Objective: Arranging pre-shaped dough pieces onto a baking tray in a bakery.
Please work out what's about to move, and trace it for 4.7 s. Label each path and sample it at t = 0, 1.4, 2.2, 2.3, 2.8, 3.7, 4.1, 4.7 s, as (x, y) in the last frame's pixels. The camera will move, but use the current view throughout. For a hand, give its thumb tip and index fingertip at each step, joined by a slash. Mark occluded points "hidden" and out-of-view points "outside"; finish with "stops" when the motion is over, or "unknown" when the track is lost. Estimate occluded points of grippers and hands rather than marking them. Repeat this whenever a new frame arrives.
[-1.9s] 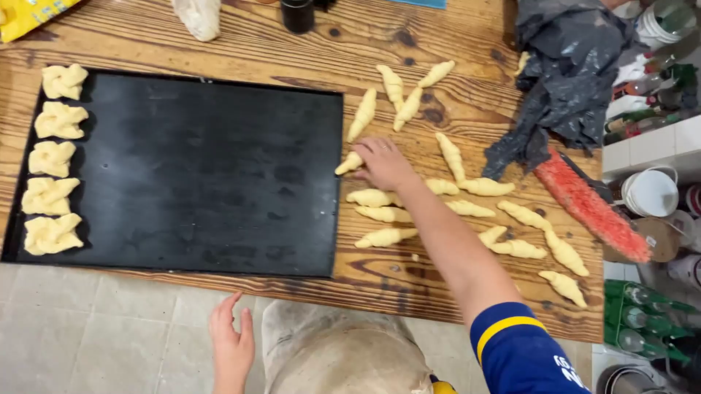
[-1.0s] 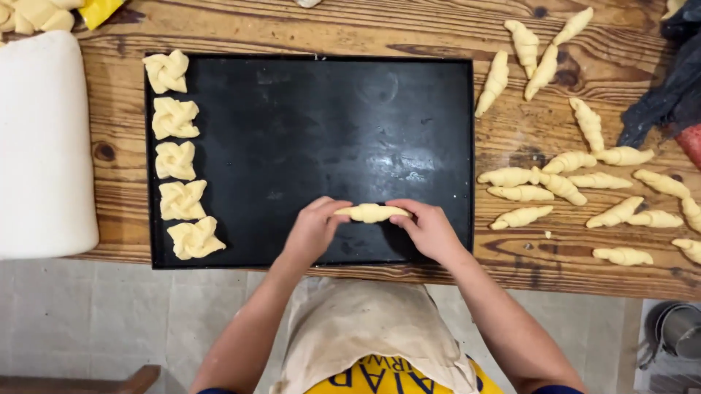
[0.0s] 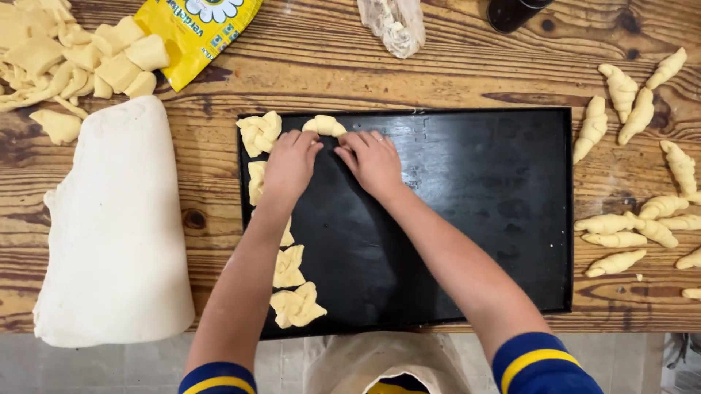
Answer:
rolled croissant dough: (592, 128) (557, 139) (471, 244) (421, 224) (376, 128) stops
rolled croissant dough: (620, 91) (620, 91) (620, 91) (620, 91) (620, 91) (621, 77) (529, 137) (472, 200)
left hand: (319, 146)/(315, 142) (413, 254)/(419, 237) (447, 253)/(443, 238) (386, 229)/(384, 214) (366, 155)/(369, 147) (351, 249)/(346, 233) (437, 241)/(437, 226) (446, 204)/(442, 203)
right hand: (340, 152)/(343, 144) (568, 157)/(577, 141) (507, 247)/(507, 239) (469, 221)/(469, 214) (391, 153)/(388, 143) (609, 94)/(645, 82) (546, 150)/(558, 131) (505, 196)/(504, 192)

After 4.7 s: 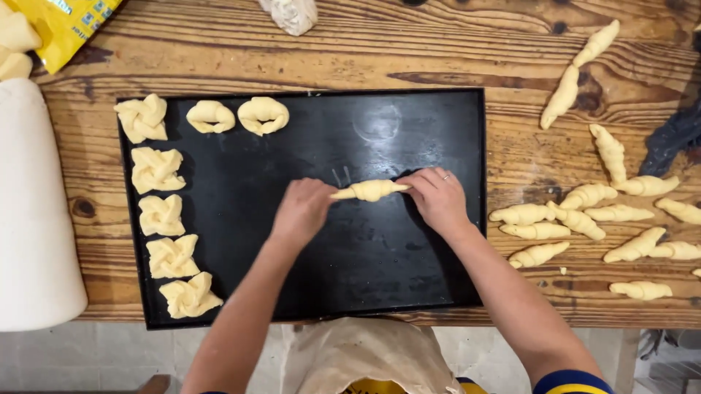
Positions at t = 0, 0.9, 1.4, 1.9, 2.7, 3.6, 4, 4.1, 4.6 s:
rolled croissant dough: (370, 190) (318, 107) stops
rolled croissant dough: (561, 96) (561, 96) (561, 96) (479, 135) (366, 191) (302, 236) (214, 139) stops
left hand: (337, 195)/(334, 194) (309, 126)/(311, 122) (277, 216)/(279, 195) (357, 234)/(361, 208) (348, 201)/(344, 188) (263, 244)/(258, 237) (203, 159)/(188, 153) (200, 170)/(198, 158) (186, 182)/(184, 166)
right hand: (401, 186)/(399, 182) (320, 127)/(323, 125) (529, 89)/(563, 79) (481, 153)/(496, 130) (394, 195)/(393, 179) (333, 231)/(331, 214) (214, 164)/(217, 152) (222, 167)/(215, 159) (215, 192)/(211, 178)

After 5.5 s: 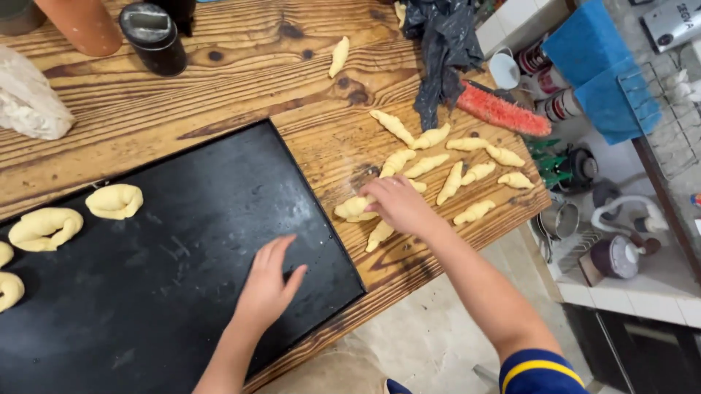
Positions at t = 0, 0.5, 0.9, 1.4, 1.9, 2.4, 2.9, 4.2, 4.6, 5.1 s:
rolled croissant dough: (354, 206) (228, 294) (121, 308) (54, 251) (62, 260) stops
rolled croissant dough: (364, 217) (364, 217) (364, 217) (364, 217) (364, 217) (373, 205) (254, 276) (133, 230) stops
left hand: (301, 268)/(292, 237) (208, 306)/(201, 298) (67, 339)/(59, 335) (36, 286)/(37, 276) (96, 306)/(88, 291) (356, 226)/(356, 209) (218, 298)/(207, 278) (122, 254)/(113, 224) (161, 249)/(137, 230) (366, 244)/(365, 232)
right hand: (364, 210)/(360, 198) (251, 294)/(240, 272) (146, 288)/(148, 279) (65, 277)/(59, 270) (207, 277)/(195, 263) (391, 206)/(384, 194) (285, 262)/(276, 247) (141, 252)/(133, 245) (338, 225)/(324, 210) (403, 228)/(402, 218)

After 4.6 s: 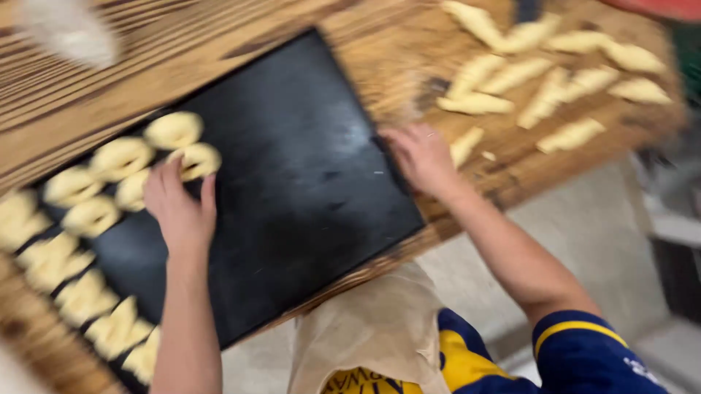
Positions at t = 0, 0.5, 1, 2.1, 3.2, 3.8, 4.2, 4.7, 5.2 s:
rolled croissant dough: (466, 146) (456, 155) (256, 259) (114, 239) stops
rolled croissant dough: (475, 104) (475, 104) (475, 104) (475, 104) (476, 130) (282, 230) (158, 215) stops
left hand: (220, 180)/(194, 161) (429, 173)/(429, 160) (226, 284)/(219, 271) (119, 279)/(95, 268) (447, 124)/(455, 108) (250, 256)/(247, 250) (167, 251)/(160, 244) (156, 234)/(151, 230) (165, 286)/(153, 270)
right hand: (398, 152)/(382, 135) (475, 155)/(475, 142) (286, 244)/(280, 235) (173, 249)/(163, 239) (496, 136)/(501, 114) (323, 217)/(316, 201) (183, 236)/(172, 225) (156, 237)/(159, 234) (421, 116)/(412, 77)

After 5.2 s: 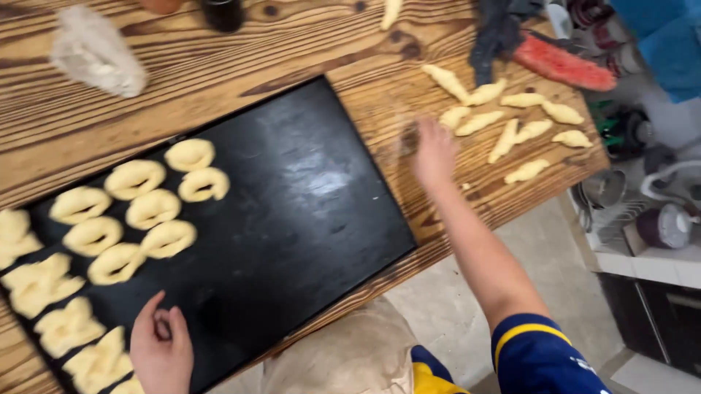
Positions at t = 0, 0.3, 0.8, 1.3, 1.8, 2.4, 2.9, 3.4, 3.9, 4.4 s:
rolled croissant dough: (453, 116) (435, 130) (403, 156) (328, 238) (217, 211) (214, 213) stops
rolled croissant dough: (480, 123) (480, 123) (480, 123) (480, 123) (480, 123) (480, 123) (465, 125) (367, 212) (208, 291) (121, 296)
left hand: (175, 309)/(163, 293) (289, 256)/(285, 240) (389, 161)/(388, 148) (300, 253)/(299, 249) (201, 244)/(205, 234) (205, 241)/(203, 233) (257, 254)/(250, 243) (350, 216)/(342, 191) (166, 317)/(165, 312) (112, 329)/(113, 319)
right hand: (418, 151)/(411, 119) (445, 136)/(434, 116) (418, 164)/(418, 147) (359, 221)/(351, 216) (242, 228)/(232, 221) (237, 245)/(228, 232) (492, 132)/(470, 110) (367, 190)/(353, 204) (228, 273)/(225, 266) (130, 321)/(128, 311)

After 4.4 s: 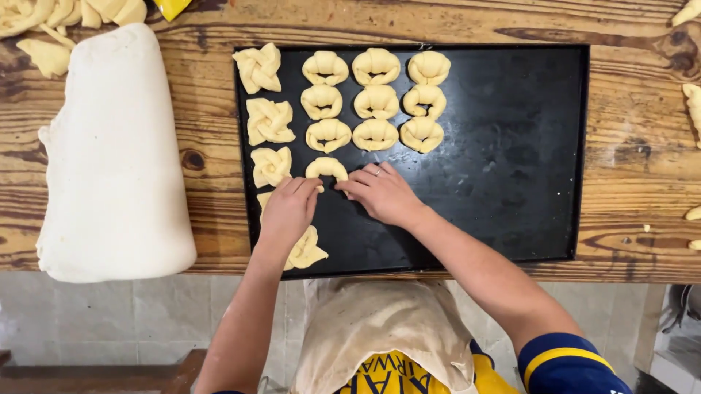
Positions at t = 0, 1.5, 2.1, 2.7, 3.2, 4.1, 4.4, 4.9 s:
rolled croissant dough: hidden outside (607, 221) (492, 225) (362, 229) (376, 168) (372, 172) (376, 175)
left hand: (315, 192)/(320, 184) (457, 236)/(456, 217) (620, 241)/(629, 202) (498, 240)/(498, 218) (329, 239)/(332, 224) (360, 189)/(363, 179) (365, 194)/(358, 189) (331, 196)/(337, 188)
right hand: (344, 194)/(342, 185) outside (629, 238)/(629, 210) (549, 251)/(544, 207) (402, 237)/(397, 228) (384, 194)/(383, 186) (374, 198)/(372, 191) (677, 250)/(700, 230)

